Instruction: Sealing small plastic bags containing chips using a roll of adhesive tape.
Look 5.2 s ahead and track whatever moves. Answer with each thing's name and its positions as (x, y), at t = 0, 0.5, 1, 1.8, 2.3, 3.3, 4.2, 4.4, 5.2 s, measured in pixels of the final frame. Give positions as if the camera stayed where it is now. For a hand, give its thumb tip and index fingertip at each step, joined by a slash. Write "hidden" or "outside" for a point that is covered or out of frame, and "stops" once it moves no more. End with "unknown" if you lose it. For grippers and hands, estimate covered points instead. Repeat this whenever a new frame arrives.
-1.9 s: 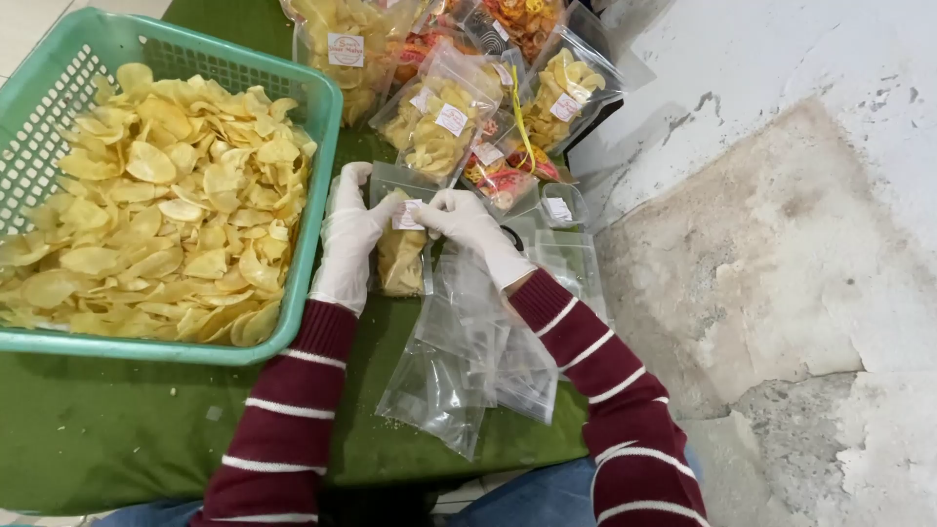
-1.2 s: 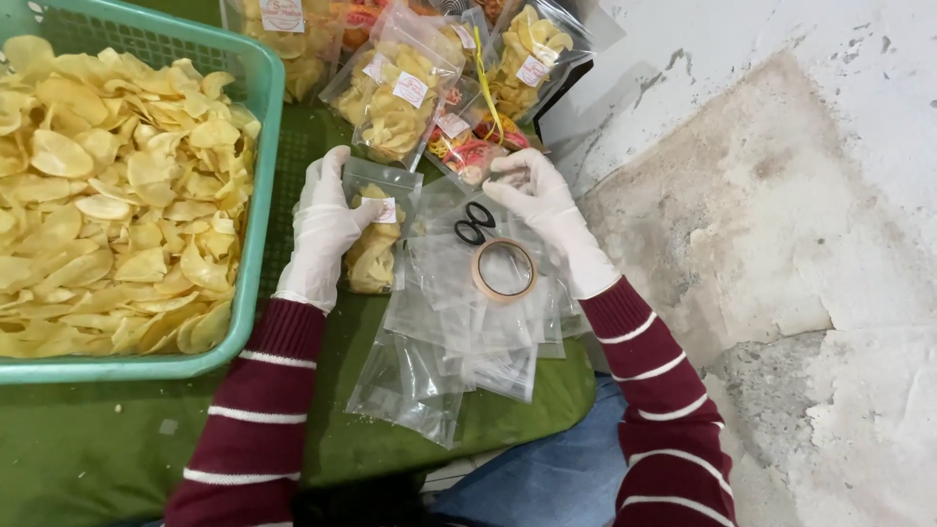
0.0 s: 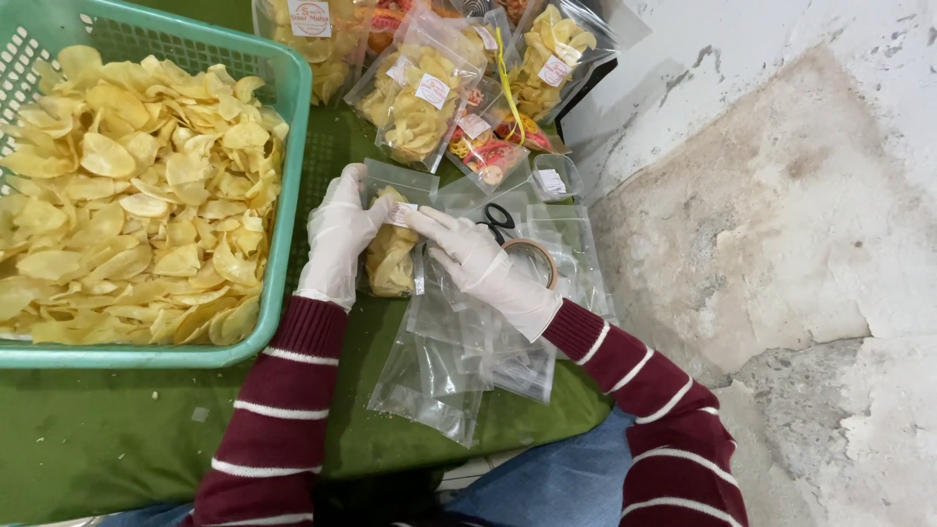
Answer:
roll of clear adhesive tape: (527, 268) (527, 256) (526, 246) (432, 169) (434, 162) (402, 124) (446, 133) (464, 151) (467, 177)
left hand: (390, 199)/(367, 175) (374, 185)/(357, 169) (383, 169)/(371, 140) (407, 155)/(407, 138) (398, 133)/(404, 132) (406, 150)/(427, 154) (421, 151)/(396, 153) (434, 158)/(410, 148) (456, 179)/(444, 162)
right hand: (431, 251)/(402, 212) (451, 228)/(431, 189) (527, 269)/(539, 260) (470, 178)/(459, 166) (455, 184)/(488, 102) (456, 189)/(470, 142) (511, 144)/(524, 105) (534, 141)/(553, 105) (488, 172)/(500, 143)

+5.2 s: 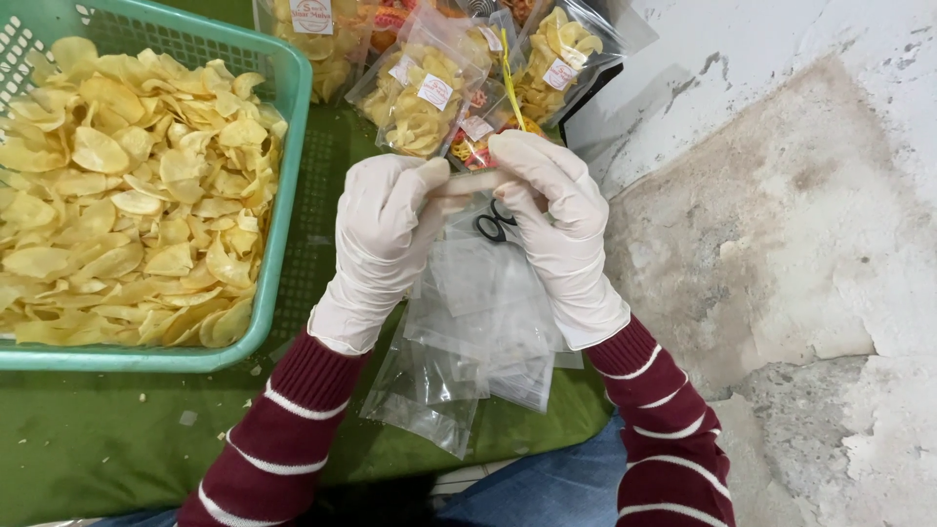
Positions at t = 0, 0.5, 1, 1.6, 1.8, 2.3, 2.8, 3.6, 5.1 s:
roll of clear adhesive tape: (468, 184) (484, 183) (478, 185) (462, 213) (461, 217) (459, 222) (464, 226) (471, 229) (508, 196)
left hand: (457, 185)/(445, 167) (445, 174)/(439, 145) (449, 189)/(457, 181) (457, 208)/(463, 201) (460, 215)/(469, 211) (459, 224)/(467, 216) (462, 225)/(470, 213) (460, 219)/(467, 217) (464, 279)/(474, 236)
right hand: (491, 178)/(503, 150) (509, 168)/(505, 147) (511, 173)/(508, 149) (479, 214)/(469, 200) (475, 218)/(473, 212) (466, 220)/(473, 223) (480, 227)/(473, 206) (479, 240)/(463, 210) (542, 183)/(516, 153)

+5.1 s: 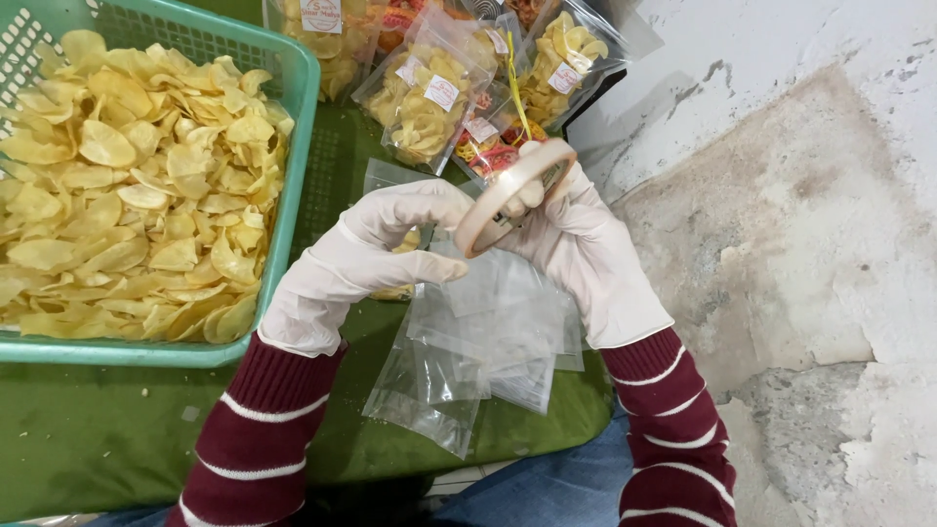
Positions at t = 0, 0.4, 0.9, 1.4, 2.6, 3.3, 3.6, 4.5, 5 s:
roll of clear adhesive tape: (515, 198) (488, 173) (475, 163) (489, 163) (444, 211) (444, 242) (444, 240) (470, 225) (443, 215)
left hand: (472, 280)/(483, 236) (481, 269)/(494, 166) (424, 166)/(437, 163) (422, 174)/(430, 182) (418, 165)/(428, 159) (409, 175)/(421, 172) (392, 175)/(402, 170) (429, 179)/(442, 174) (398, 167)/(416, 171)
right hand: (549, 186)/(524, 155) (517, 182)/(489, 148) (539, 174)/(515, 144) (545, 177)/(535, 120) (468, 273)/(478, 161) (481, 287)/(486, 172) (487, 292)/(476, 183) (487, 259)/(479, 196) (516, 255)/(501, 188)

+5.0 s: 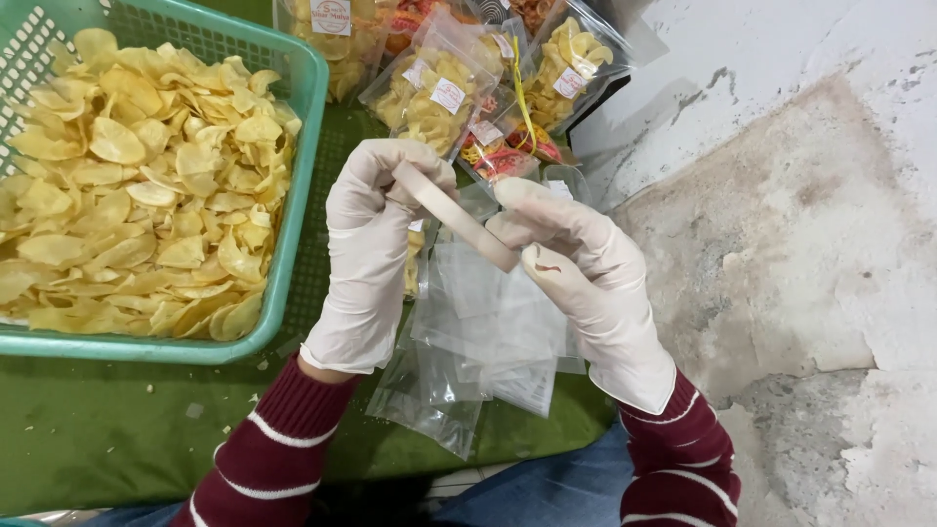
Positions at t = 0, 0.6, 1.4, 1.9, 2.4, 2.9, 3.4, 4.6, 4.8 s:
roll of clear adhesive tape: (455, 215) (538, 198) (548, 211) (517, 234) (570, 252) (565, 230) (534, 197) (542, 241) (542, 247)
left hand: (413, 167)/(430, 171) (465, 235)/(450, 136) (502, 250)/(511, 215) (517, 260)/(517, 226) (503, 286)/(514, 241) (514, 304)/(527, 264) (515, 285)/(529, 189) (492, 265)/(488, 256) (485, 264)/(482, 255)
right hand: (528, 256)/(513, 190) (600, 237)/(568, 197) (585, 221)/(547, 119) (555, 251)/(546, 185) (612, 196)/(596, 213) (605, 170)/(602, 179) (551, 187)/(505, 190) (597, 219)/(592, 197) (611, 235)/(588, 207)

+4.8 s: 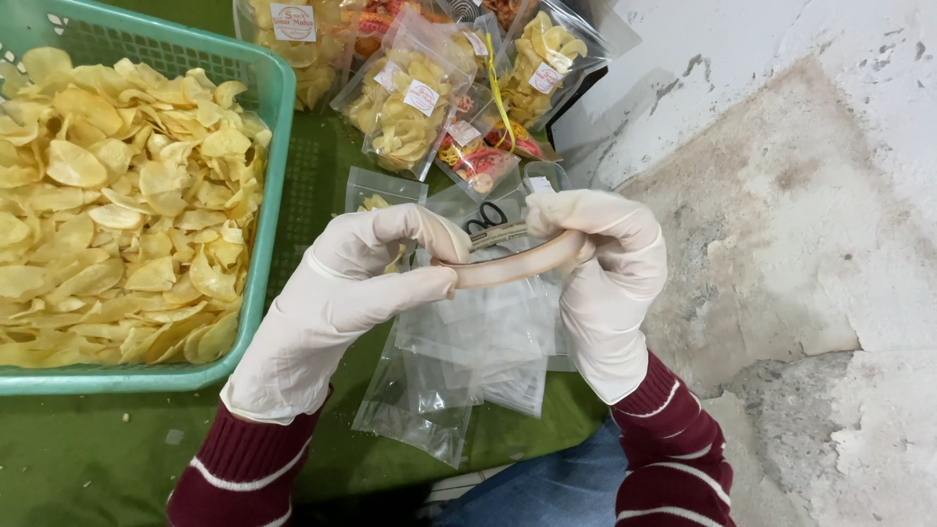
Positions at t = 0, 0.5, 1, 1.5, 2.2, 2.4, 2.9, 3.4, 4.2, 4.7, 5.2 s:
roll of clear adhesive tape: (509, 255) (488, 256) (487, 258) (440, 217) (517, 198) (501, 208) (511, 225) (518, 261) (497, 263) (471, 251) (480, 246)
left hand: (452, 276)/(450, 266) (453, 259)/(479, 244) (417, 243)/(446, 242) (377, 198)/(420, 204) (420, 199)/(404, 170) (491, 279)/(482, 224) (493, 294)/(478, 279) (484, 301)/(482, 315) (415, 255)/(439, 269) (393, 247)/(423, 252) (421, 237)/(425, 252)
right hand: (578, 240)/(555, 210) (504, 282)/(510, 225) (569, 237)/(553, 194) (574, 238)/(551, 203) (579, 165)/(542, 176) (564, 171)/(525, 181) (599, 193)/(620, 218) (589, 232)/(580, 196) (625, 245)/(610, 212) (589, 265)/(566, 236) (571, 295)/(534, 260)

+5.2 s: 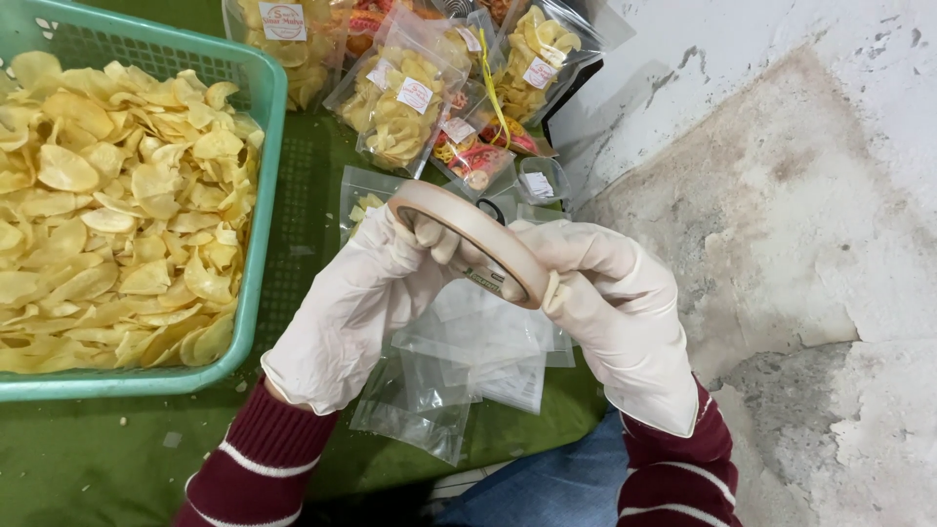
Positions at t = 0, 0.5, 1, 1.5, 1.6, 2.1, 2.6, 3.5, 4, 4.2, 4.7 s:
roll of clear adhesive tape: (468, 244) (465, 247) (465, 243) (498, 251) (491, 251) (488, 261) (466, 260) (449, 253) (449, 254) (449, 257) (443, 252)
left hand: (409, 236)/(415, 251) (425, 236)/(437, 247) (379, 231)/(427, 237) (435, 266)/(460, 265) (417, 254)/(452, 250) (418, 240)/(447, 241) (407, 233)/(448, 232) (416, 243)/(452, 243) (420, 250)/(442, 237) (432, 187)/(453, 258) (406, 251)/(437, 242)
right hand: (559, 292)/(523, 257) (548, 303)/(527, 269) (552, 290)/(523, 231) (550, 256)/(532, 233) (544, 274)/(523, 237) (509, 305)/(520, 250) (503, 311)/(502, 259) (460, 291)/(461, 257) (455, 288)/(468, 266) (458, 279)/(468, 278) (459, 280)/(458, 280)

